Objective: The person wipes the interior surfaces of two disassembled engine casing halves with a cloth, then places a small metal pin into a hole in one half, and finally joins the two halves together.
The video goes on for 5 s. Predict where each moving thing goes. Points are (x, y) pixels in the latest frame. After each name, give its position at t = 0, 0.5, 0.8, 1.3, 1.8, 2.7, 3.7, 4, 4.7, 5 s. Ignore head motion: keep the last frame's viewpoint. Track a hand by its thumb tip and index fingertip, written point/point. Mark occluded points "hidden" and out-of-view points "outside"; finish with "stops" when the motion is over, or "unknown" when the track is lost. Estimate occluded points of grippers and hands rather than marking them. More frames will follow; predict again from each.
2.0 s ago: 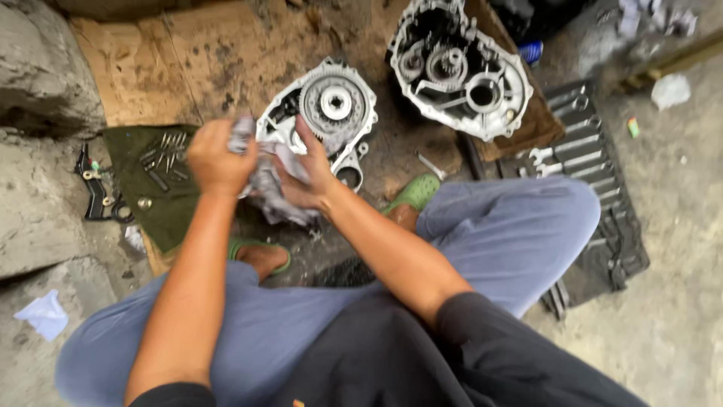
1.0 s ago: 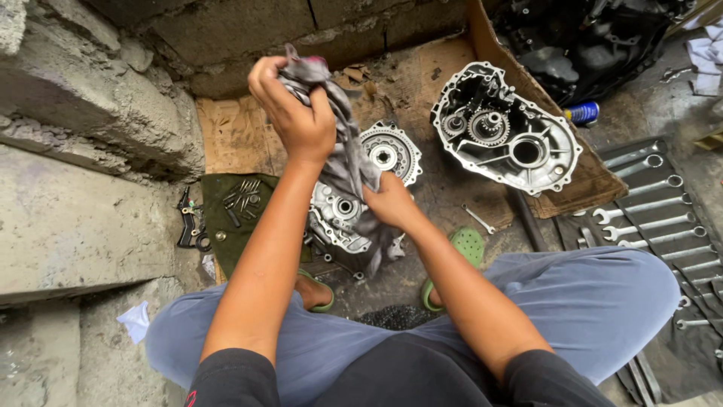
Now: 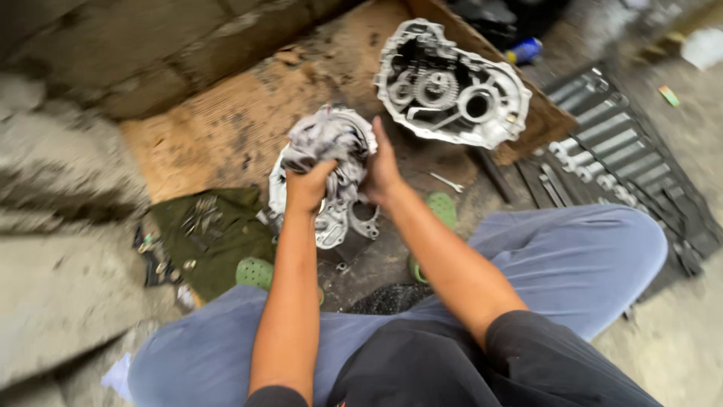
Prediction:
grey cloth rag: (330, 147) (548, 8) (532, 53) (533, 47) (534, 80) (518, 105) (433, 89) (375, 79) outside outside
deep engine casing half with small gears and round bore: (450, 88) (450, 88) (447, 84) (452, 84) (455, 83) (461, 76) (461, 47) (461, 46) (457, 74) (458, 74)
left hand: (334, 160)/(324, 133) (401, 81)/(373, 86) (435, 85)/(428, 93) (428, 105)/(420, 109) (429, 106)/(424, 111) (401, 101)/(415, 111) (411, 105)/(393, 93) (373, 63)/(350, 52) outside outside
right hand: (379, 122)/(342, 130) (533, 32)/(541, 18) (507, 68)/(536, 33) (513, 68)/(536, 30) (527, 106)/(530, 72) (524, 124)/(523, 98) (447, 113)/(448, 60) (485, 66)/(501, 37) (526, 90)/(525, 94) (526, 90)/(526, 94)

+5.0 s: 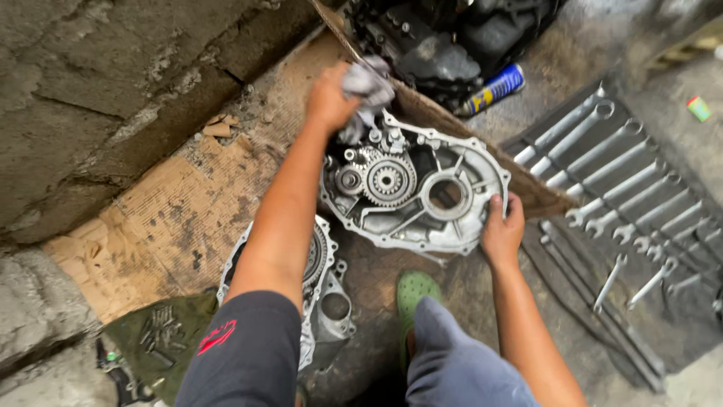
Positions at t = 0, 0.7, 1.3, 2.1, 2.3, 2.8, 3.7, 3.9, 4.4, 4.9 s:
grey cloth rag: (366, 90) (317, 185) (344, 197) (387, 225) (369, 212) (386, 209) (388, 237) (443, 189) (400, 211) (396, 221)
deep engine casing half with small gears and round bore: (409, 179) (408, 185) (409, 190) (413, 194) (414, 196) (414, 198) stops
left hand: (365, 98)/(354, 55) (336, 218)/(313, 190) (352, 213)/(322, 190) (384, 234)/(385, 213) (369, 223)/(360, 199) (376, 232)/(374, 210) (429, 234)/(426, 233) (439, 179)/(443, 153) (432, 174)/(414, 161) (435, 209)/(437, 198)

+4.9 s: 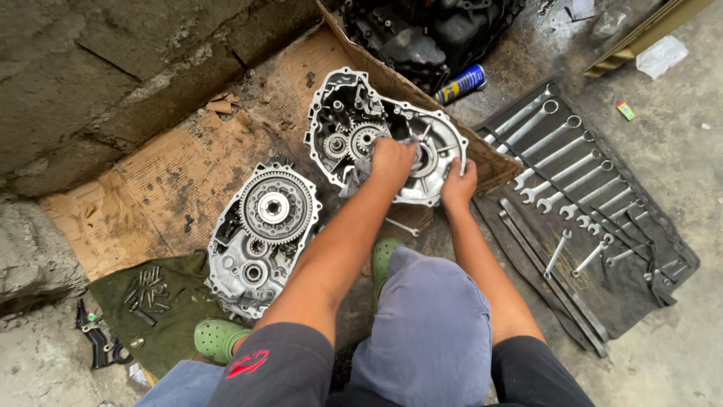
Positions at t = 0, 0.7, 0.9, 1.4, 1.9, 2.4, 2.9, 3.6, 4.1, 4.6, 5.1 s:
grey cloth rag: (373, 167) (364, 162) (361, 169) (363, 181) (436, 166) (434, 142) (410, 152) (428, 144) (397, 150) (392, 144) (396, 153)
left hand: (406, 156)/(407, 149) (359, 160)/(343, 128) (348, 170)/(350, 141) (342, 187)/(348, 164) (440, 183)/(428, 145) (354, 223)/(346, 201) (325, 251)/(322, 239) (292, 279)/(292, 268) (289, 281)/(287, 271) (287, 292)/(286, 283) (298, 293)/(297, 283)
right hand: (458, 145)/(460, 148) (459, 148)/(458, 150) (458, 148)/(456, 152) (457, 149)/(458, 152) (451, 179)/(430, 167) (390, 152)/(377, 119) (404, 160)/(384, 136) (438, 159)/(429, 127) (395, 156)/(385, 123) (396, 145)/(376, 126) (402, 154)/(391, 134)

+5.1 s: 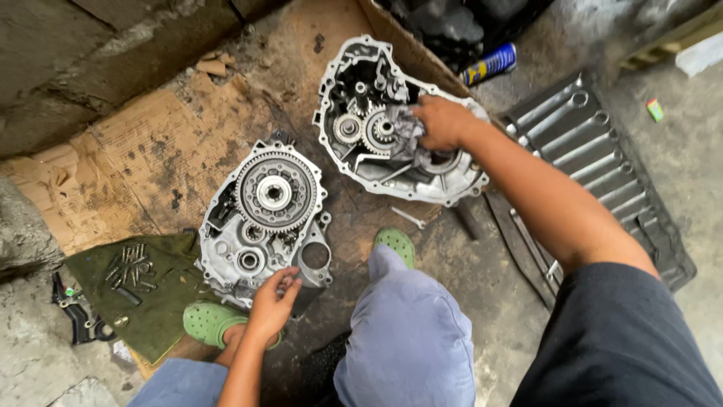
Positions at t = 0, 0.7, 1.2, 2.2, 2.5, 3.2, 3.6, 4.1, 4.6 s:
grey cloth rag: (416, 138) (422, 156) (380, 171) (430, 137) (413, 133) (419, 146) (416, 185) (493, 138) (496, 146)
left hand: (299, 283)/(297, 273) (287, 298)/(286, 284) (263, 307)/(261, 294) (246, 317)/(244, 303) (252, 311)/(252, 298) (258, 310)/(257, 296) (272, 282)/(271, 270) (380, 91)/(361, 75) (390, 83)/(377, 107)
right hand: (423, 139)/(413, 115) (415, 160)/(422, 140) (390, 191)/(398, 168) (440, 150)/(440, 126) (420, 151)/(419, 122) (415, 144)/(414, 128) (410, 191)/(413, 167) (480, 146)/(516, 131) (482, 154)/(516, 144)

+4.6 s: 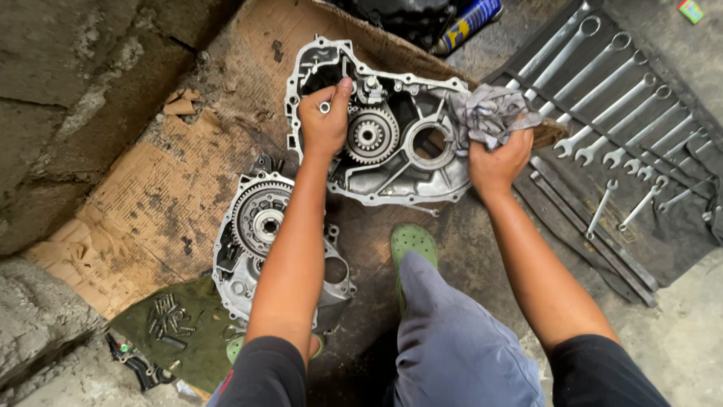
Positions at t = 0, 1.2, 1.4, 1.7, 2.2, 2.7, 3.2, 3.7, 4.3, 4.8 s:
grey cloth rag: (491, 115) (492, 117) (490, 118) (482, 118) (485, 117) (481, 119) (418, 163) (417, 158) (420, 165) (400, 131)
left hand: (349, 83)/(344, 112) (369, 115)/(351, 126) (354, 96)/(342, 112) (349, 89)/(335, 113) (347, 92)/(335, 123) (348, 105)/(333, 117) (347, 97)/(330, 120) (345, 94)/(331, 118) stops
right hand: (477, 128)/(515, 107) (476, 133)/(511, 114) (474, 134)/(511, 112) (471, 130)/(506, 111) (471, 131)/(506, 110) (464, 135)/(497, 115) (367, 208)/(356, 158) (409, 183)/(397, 145) (364, 200)/(365, 174) (410, 149)/(420, 122)

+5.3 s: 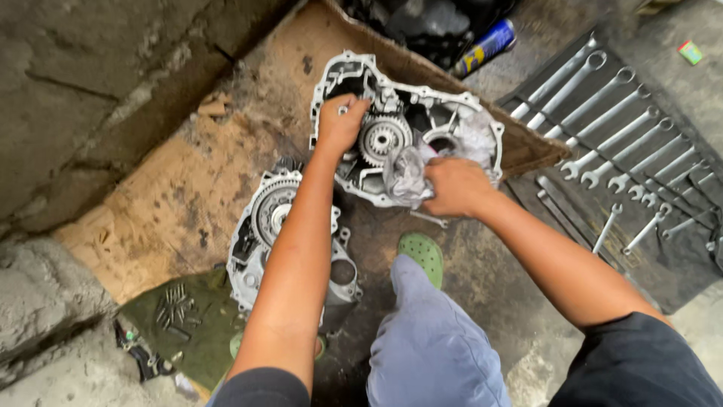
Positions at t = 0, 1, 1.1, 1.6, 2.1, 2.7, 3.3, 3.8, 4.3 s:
grey cloth rag: (416, 172) (458, 133) (432, 132) (414, 130) (435, 86) (406, 37) (391, 82) (336, 102) (335, 61)
left hand: (368, 97)/(356, 115) (368, 98)/(355, 115) (370, 98)/(357, 116) (369, 97)/(359, 115) (371, 95)/(358, 112) (274, 238)/(271, 238) (296, 236)/(298, 234) (299, 235)/(301, 234) (235, 261)/(237, 259)
right hand: (425, 205)/(432, 184) (444, 154)/(449, 128) (427, 161)/(434, 127) (384, 151)/(383, 128) (417, 105)/(435, 74) (391, 10)/(396, 18) (365, 83)/(379, 70) (327, 116)/(330, 96) (329, 7)/(326, 17)

